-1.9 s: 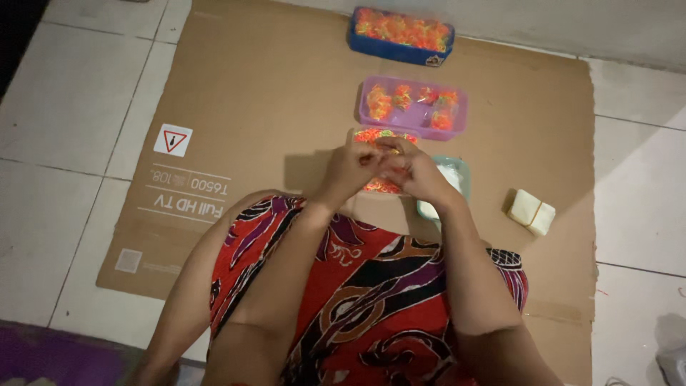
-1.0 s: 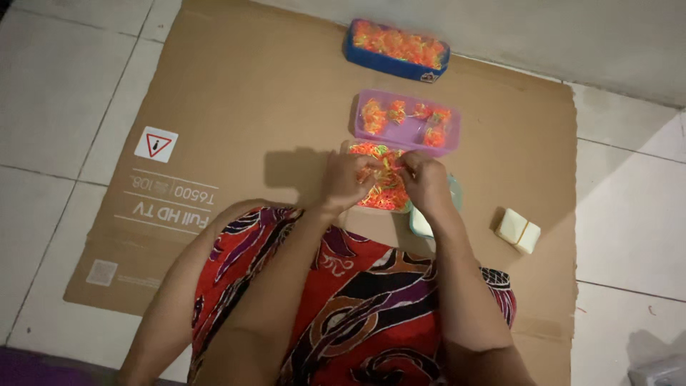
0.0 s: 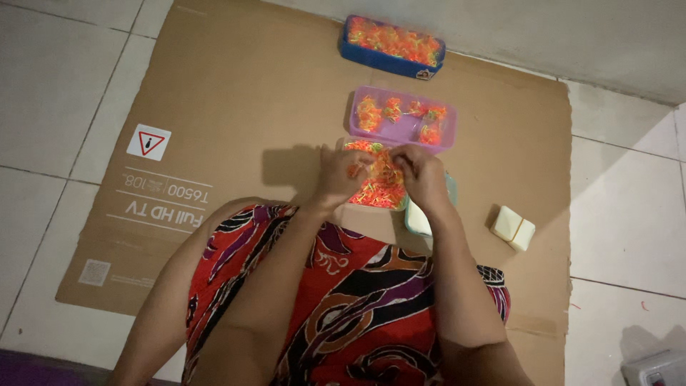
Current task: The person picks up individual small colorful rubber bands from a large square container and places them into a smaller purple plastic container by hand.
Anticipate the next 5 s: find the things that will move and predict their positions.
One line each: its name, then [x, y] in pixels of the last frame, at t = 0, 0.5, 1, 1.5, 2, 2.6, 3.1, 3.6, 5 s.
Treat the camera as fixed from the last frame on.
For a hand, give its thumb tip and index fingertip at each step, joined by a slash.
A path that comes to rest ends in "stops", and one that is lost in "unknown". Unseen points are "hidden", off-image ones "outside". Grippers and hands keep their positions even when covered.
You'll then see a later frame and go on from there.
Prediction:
small clear bag of rubber bands: [362, 169] [356, 164] [366, 169] [368, 166] [378, 172] [355, 155] [356, 158] [364, 167] [370, 164]
left hand: [366, 171]/[375, 162] [361, 168]/[369, 158] [371, 174]/[378, 164] [372, 175]/[373, 136] [384, 181]/[382, 156] [367, 157]/[361, 129] [369, 162]/[367, 142] [370, 171]/[372, 159] [370, 161]/[367, 149]
right hand: [397, 162]/[390, 157] [391, 177]/[386, 171] [386, 164]/[380, 152] [389, 165]/[386, 160] [383, 159]/[377, 164] [381, 214]/[386, 208] [385, 190]/[388, 175] [396, 157]/[396, 154] [383, 176]/[387, 168]

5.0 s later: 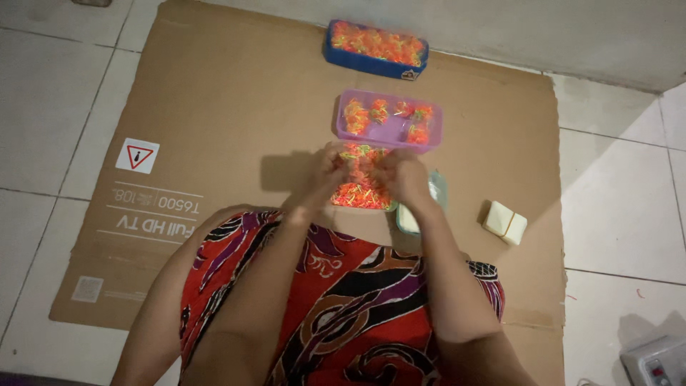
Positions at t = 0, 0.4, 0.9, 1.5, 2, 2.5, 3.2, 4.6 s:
small clear bag of rubber bands: [355, 167] [355, 161] [367, 172] [390, 119] [408, 126] [409, 126] [398, 128] [398, 128]
left hand: [357, 164]/[354, 152] [353, 160]/[351, 147] [370, 179]/[373, 163] [342, 156]/[344, 141] [332, 153]/[338, 140] [336, 155]/[343, 143] [342, 159]/[348, 152] [363, 185]/[370, 173]
right hand: [373, 178]/[377, 170] [370, 169]/[370, 163] [376, 171]/[378, 168] [398, 116]/[398, 116] [412, 101]/[413, 101] [413, 107]/[414, 102] [416, 204]/[425, 199] [369, 184]/[366, 183]

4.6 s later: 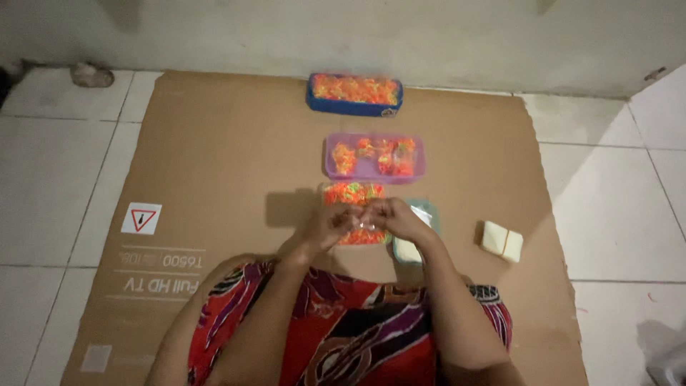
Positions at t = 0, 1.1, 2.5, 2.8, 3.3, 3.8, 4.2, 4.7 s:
small clear bag of rubber bands: [366, 223] [366, 221] [338, 210] [336, 212] [347, 214] [349, 212] [350, 215] [356, 209]
left hand: [357, 223]/[363, 210] [362, 225]/[360, 224] [336, 204]/[335, 206] [342, 213]/[344, 208] [353, 218]/[349, 214] [348, 213]/[351, 210] [350, 213]/[355, 213] [353, 225]/[358, 196]
right hand: [363, 222]/[360, 221] [367, 230]/[365, 224] [354, 234]/[350, 216] [367, 224]/[363, 216] [355, 212]/[345, 201] [367, 221]/[365, 211] [361, 223]/[358, 218] [367, 208]/[366, 212]

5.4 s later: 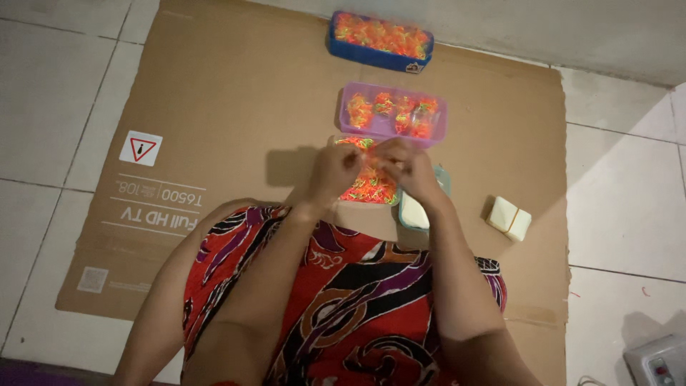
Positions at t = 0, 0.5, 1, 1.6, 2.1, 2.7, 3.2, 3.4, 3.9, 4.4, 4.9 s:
small clear bag of rubber bands: [366, 161] [347, 155] [365, 164] [360, 162] [356, 165] [358, 166] [368, 162] [369, 163] [351, 152] [352, 159] [347, 156]
left hand: [362, 162]/[361, 164] [352, 155]/[355, 152] [365, 168]/[369, 163] [357, 162]/[362, 156] [358, 164]/[362, 158] [359, 166]/[365, 158] [371, 177]/[371, 146] [378, 170]/[374, 147] [363, 154]/[354, 146] [357, 168]/[357, 156] [358, 166]/[356, 152]
right hand: [371, 163]/[370, 156] [377, 177]/[375, 172] [381, 156]/[374, 147] [387, 179]/[383, 174] [386, 155]/[387, 152] [373, 177]/[371, 163] [381, 161]/[378, 159] [377, 162]/[376, 161] [370, 184]/[373, 180] [386, 164]/[384, 157] [374, 174]/[373, 168]

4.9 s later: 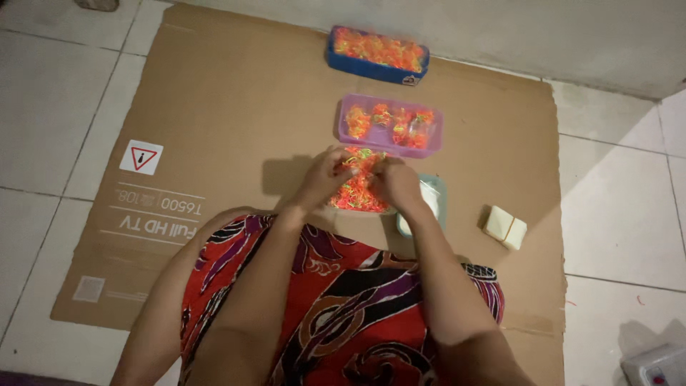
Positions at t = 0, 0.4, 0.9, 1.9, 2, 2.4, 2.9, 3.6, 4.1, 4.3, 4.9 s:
small clear bag of rubber bands: [347, 166] [356, 172] [367, 175] [359, 166] [354, 162] [352, 166] [369, 176] [376, 171] [378, 173] [375, 171] [387, 119]
left hand: [359, 177]/[357, 162] [364, 182]/[362, 172] [372, 188]/[371, 167] [369, 174]/[366, 161] [367, 173]/[358, 160] [359, 174]/[356, 165] [374, 186]/[374, 175] [375, 188]/[376, 172] [375, 187]/[376, 172] [371, 181]/[374, 168] [353, 160]/[354, 146]
right hand: [373, 184]/[373, 178] [378, 161]/[382, 157] [378, 162]/[370, 166] [382, 171]/[385, 164] [367, 187]/[373, 179] [378, 174]/[379, 168] [377, 162]/[376, 152] [391, 155]/[382, 149] [387, 162]/[383, 157] [378, 182]/[383, 160] [410, 118]/[408, 116]

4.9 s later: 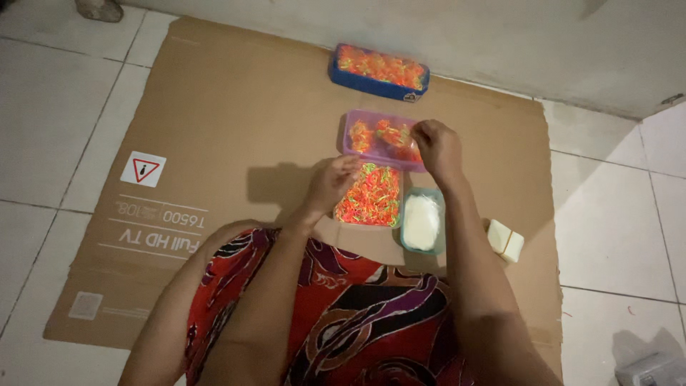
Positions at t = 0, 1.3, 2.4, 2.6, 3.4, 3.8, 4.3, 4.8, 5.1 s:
small clear bag of rubber bands: [396, 136] [385, 146] [377, 145] [378, 145] [388, 141] [404, 149] [404, 149] hidden hidden
left hand: [360, 175]/[361, 162] [344, 167]/[348, 155] [345, 169]/[352, 159] [344, 171]/[351, 161] [347, 172]/[355, 162] [350, 173]/[356, 163] [353, 195]/[359, 185] [328, 165]/[330, 153] [357, 160]/[355, 145]
right hand: [414, 135]/[413, 133] [398, 148]/[392, 144] [377, 141]/[373, 142] [377, 142]/[376, 142] [383, 140]/[380, 135] [428, 211]/[430, 208] [424, 202]/[423, 202] [396, 124]/[393, 120] [389, 124]/[393, 122]

